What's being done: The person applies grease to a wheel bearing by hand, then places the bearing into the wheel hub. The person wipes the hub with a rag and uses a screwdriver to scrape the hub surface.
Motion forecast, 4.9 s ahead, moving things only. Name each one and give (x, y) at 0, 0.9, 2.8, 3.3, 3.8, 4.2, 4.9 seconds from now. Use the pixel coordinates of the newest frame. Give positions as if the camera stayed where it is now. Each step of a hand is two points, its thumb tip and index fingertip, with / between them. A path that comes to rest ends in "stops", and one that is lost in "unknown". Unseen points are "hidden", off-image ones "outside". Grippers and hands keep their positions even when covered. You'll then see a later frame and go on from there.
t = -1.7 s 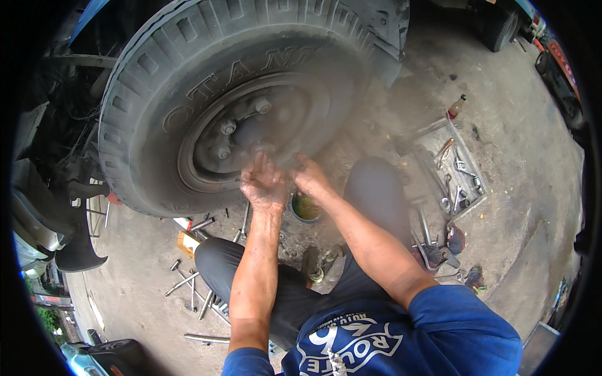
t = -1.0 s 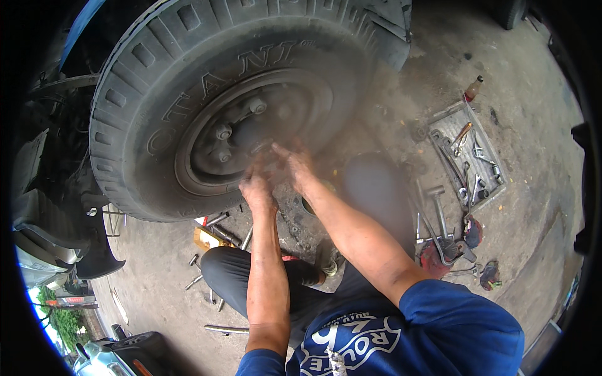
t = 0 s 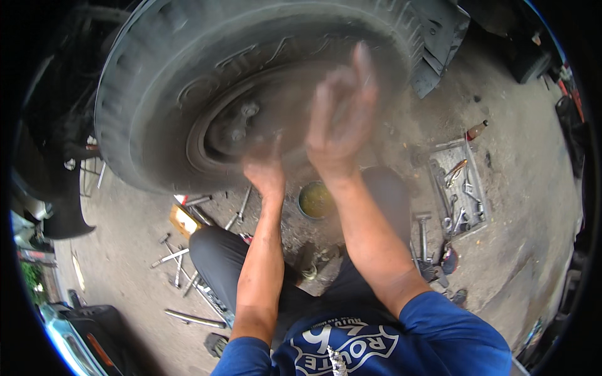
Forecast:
greasy yellowish rag: (310, 258) (310, 258) (310, 258) (310, 258) (306, 254) (312, 245) (317, 205)
left hand: (280, 140)/(267, 144) (291, 124)/(291, 136) (270, 144)/(278, 145) (230, 177)/(243, 178) (318, 271)/(312, 264) (307, 242)/(301, 243) (274, 180)/(274, 159)

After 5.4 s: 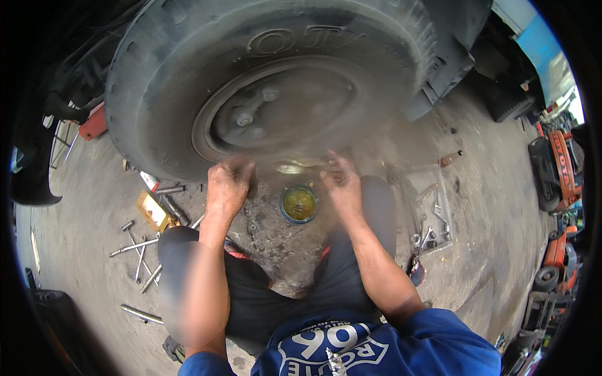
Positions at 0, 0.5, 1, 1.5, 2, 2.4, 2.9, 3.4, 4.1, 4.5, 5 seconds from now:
greasy yellowish rag: (292, 167) (273, 185) (267, 192) (270, 181) (260, 176) (262, 161) (273, 176) (286, 165) (190, 168) (231, 192) (226, 175)
left hand: (252, 166)/(247, 160) (256, 196)/(259, 160) (267, 196)/(267, 183) (249, 190)/(246, 185) (251, 179)/(248, 175) (250, 168)/(247, 153) (274, 183)/(259, 177) (285, 170)/(280, 166) (184, 155)/(189, 151) (244, 182)/(248, 174) (232, 167)/(232, 162)
right hand: (322, 172)/(327, 154) (294, 183)/(294, 187) (277, 202)/(282, 176) (281, 188)/(283, 181) (256, 210)/(267, 179) (281, 185)/(279, 171) (275, 204)/(283, 172) (273, 213)/(273, 192) (277, 205)/(277, 200) (255, 214)/(254, 182) (265, 190)/(271, 183)

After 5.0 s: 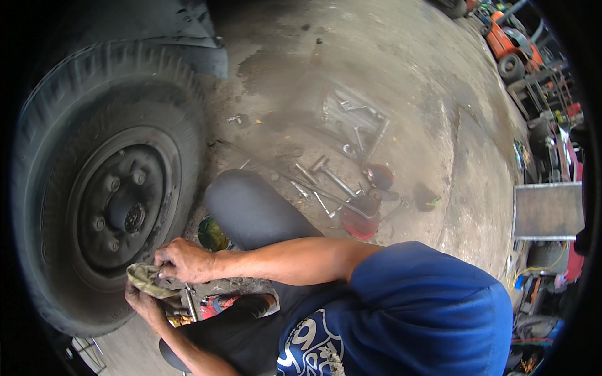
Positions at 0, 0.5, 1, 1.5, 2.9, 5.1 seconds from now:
greasy yellowish rag: (150, 279) (161, 285) (157, 304) (213, 279) hidden hidden
long dark metal pry bar: (299, 182) (299, 182) (299, 182) hidden (277, 242) (273, 273)
left hand: (142, 276)/(142, 270) (153, 281)/(145, 271) (148, 319)/(138, 315) (286, 228)/(279, 217) (114, 259)/(103, 251) unknown
right hand: (164, 277)/(163, 267) (168, 273)/(164, 268) (337, 200)/(341, 188) (341, 204)/(345, 198) (314, 231)/(315, 225) (332, 245)/(320, 230)

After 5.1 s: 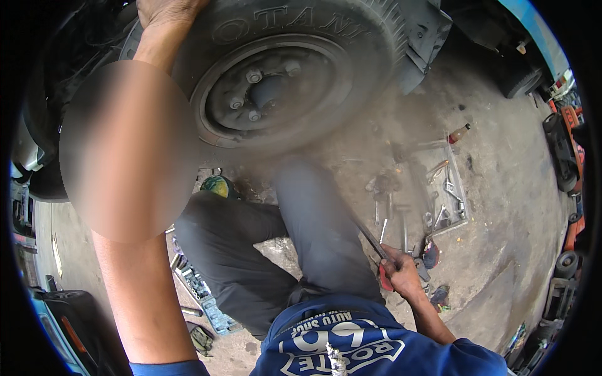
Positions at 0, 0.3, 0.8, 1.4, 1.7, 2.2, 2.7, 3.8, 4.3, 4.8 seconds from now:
long dark metal pry bar: (365, 232) (370, 231) (374, 240) (373, 240) (372, 232) (371, 231) (364, 236) (371, 236) (365, 230) hidden
right hand: (383, 260)/(383, 243) (387, 258)/(386, 243) (384, 260)/(384, 245) (387, 262)/(388, 246) (390, 260)/(390, 245) (390, 266)/(393, 251) (374, 257)/(378, 257) (381, 251)/(384, 252) (382, 247)/(384, 244) (282, 106)/(292, 105)

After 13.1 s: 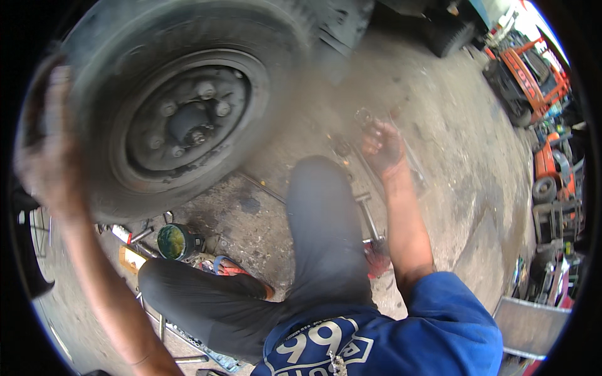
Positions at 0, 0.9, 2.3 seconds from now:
small metal wheel bearing: (364, 118) (210, 191) (191, 197)
right hand: (375, 122)/(376, 126) (221, 187)/(213, 186) (209, 199)/(191, 179)

